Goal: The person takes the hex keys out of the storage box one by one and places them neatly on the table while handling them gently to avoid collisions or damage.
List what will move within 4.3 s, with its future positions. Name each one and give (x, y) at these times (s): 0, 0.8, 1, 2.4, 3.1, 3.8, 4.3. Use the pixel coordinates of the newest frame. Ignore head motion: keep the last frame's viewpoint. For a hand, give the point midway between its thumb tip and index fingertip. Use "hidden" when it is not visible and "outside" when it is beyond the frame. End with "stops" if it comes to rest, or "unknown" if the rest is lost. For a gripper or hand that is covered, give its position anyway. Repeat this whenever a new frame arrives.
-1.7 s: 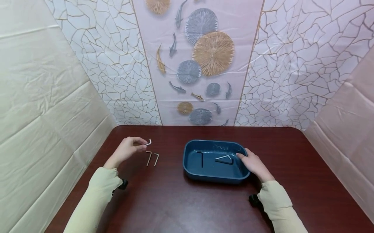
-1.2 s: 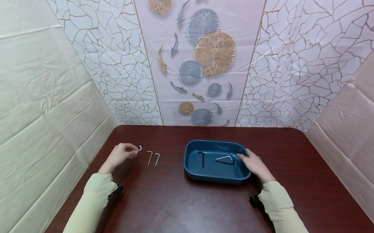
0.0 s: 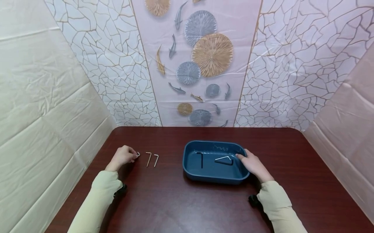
left hand: (141, 156) (141, 156) (141, 156) (145, 150) (178, 136) (203, 148) (205, 154)

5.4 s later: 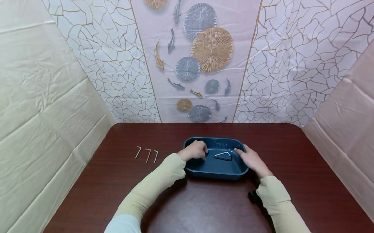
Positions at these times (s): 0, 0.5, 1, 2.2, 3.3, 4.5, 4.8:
black hex key: (205, 156) (207, 160) (207, 162) (209, 153) (177, 131) (130, 139) (129, 143)
left hand: (210, 155) (206, 159) (205, 159) (211, 152) (180, 132) (135, 141) (133, 146)

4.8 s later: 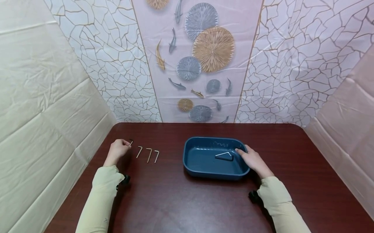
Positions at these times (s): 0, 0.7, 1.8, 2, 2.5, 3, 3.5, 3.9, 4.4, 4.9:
black hex key: (130, 143) (131, 148) (132, 149) (132, 148) (132, 148) (132, 149) hidden hidden hidden (131, 152)
left hand: (135, 146) (135, 150) (135, 152) (135, 152) (134, 152) (135, 152) (141, 142) (159, 128) (187, 109) (213, 114)

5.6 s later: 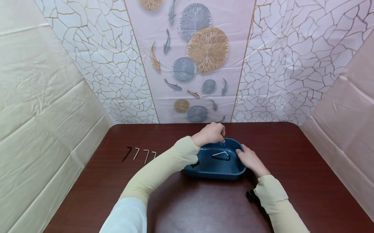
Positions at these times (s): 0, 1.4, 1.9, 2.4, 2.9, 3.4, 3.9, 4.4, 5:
silver hex key: (220, 153) hidden (220, 155) (220, 157) (220, 156) (223, 145) (199, 128) (157, 129) (152, 136)
left hand: (228, 139) (229, 156) (228, 157) (226, 158) (228, 157) (230, 145) (206, 127) (164, 128) (158, 134)

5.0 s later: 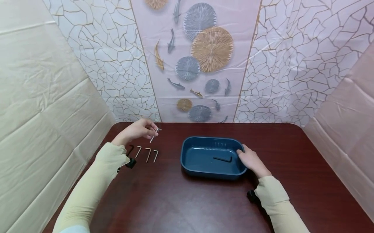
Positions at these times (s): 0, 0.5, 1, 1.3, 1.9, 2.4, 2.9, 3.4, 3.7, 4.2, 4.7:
silver hex key: (155, 135) (159, 148) (161, 155) (161, 157) (163, 157) (163, 157) (164, 157) (164, 157) (164, 156) stops
blue plastic storage box: (214, 158) (214, 158) (214, 158) (214, 158) (214, 158) (214, 158) (214, 158) (218, 157) (223, 157) (226, 159) (226, 159)
left hand: (161, 132) (167, 145) (169, 151) (169, 154) (170, 153) (171, 152) (171, 152) (171, 152) (170, 152) (178, 137) (220, 126)
right hand: (241, 146) (241, 146) (241, 147) (241, 147) (241, 146) (241, 146) (242, 147) (245, 146) (249, 146) (254, 147) (253, 148)

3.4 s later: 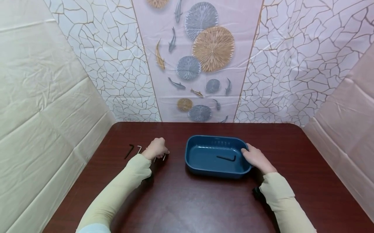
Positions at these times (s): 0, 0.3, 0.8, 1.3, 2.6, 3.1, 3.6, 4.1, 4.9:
black hex key: (227, 159) (227, 159) (227, 159) (227, 159) (227, 159) (242, 155) (243, 155) (242, 156) (243, 148)
blue plastic storage box: (219, 157) (223, 157) (227, 159) stops
left hand: (171, 152) (171, 152) (178, 137) (220, 126) (245, 154) (244, 161) (243, 162) (243, 163) (246, 157)
right hand: (246, 146) (250, 146) (254, 147) stops

